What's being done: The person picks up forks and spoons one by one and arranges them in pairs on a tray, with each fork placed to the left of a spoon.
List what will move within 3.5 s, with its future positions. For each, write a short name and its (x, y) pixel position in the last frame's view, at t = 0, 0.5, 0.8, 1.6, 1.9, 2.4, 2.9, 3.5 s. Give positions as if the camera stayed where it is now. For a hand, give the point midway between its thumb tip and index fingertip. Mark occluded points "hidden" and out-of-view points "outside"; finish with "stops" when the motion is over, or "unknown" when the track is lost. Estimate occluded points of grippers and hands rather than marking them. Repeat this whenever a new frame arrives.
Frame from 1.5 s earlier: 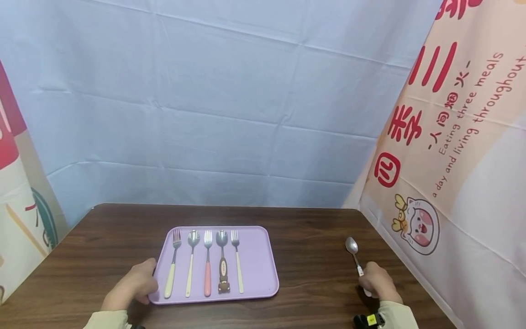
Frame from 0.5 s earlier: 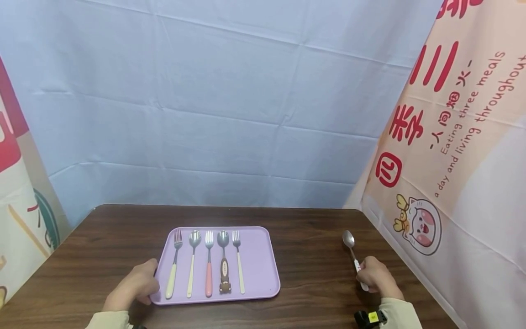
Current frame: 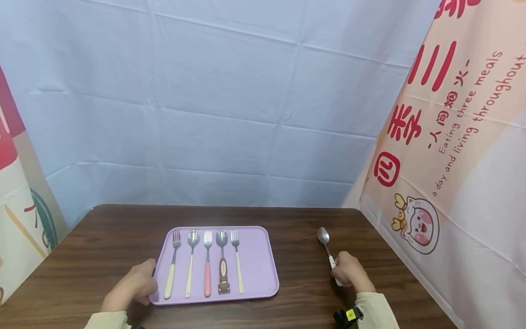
spoon with white patterned handle: (330, 257) (311, 253) (301, 253) (279, 255) (272, 255) (260, 258) (257, 261) (256, 261)
right hand: (343, 271) (324, 268) (315, 269) (292, 271) (286, 271) (274, 274) (267, 275) (265, 278)

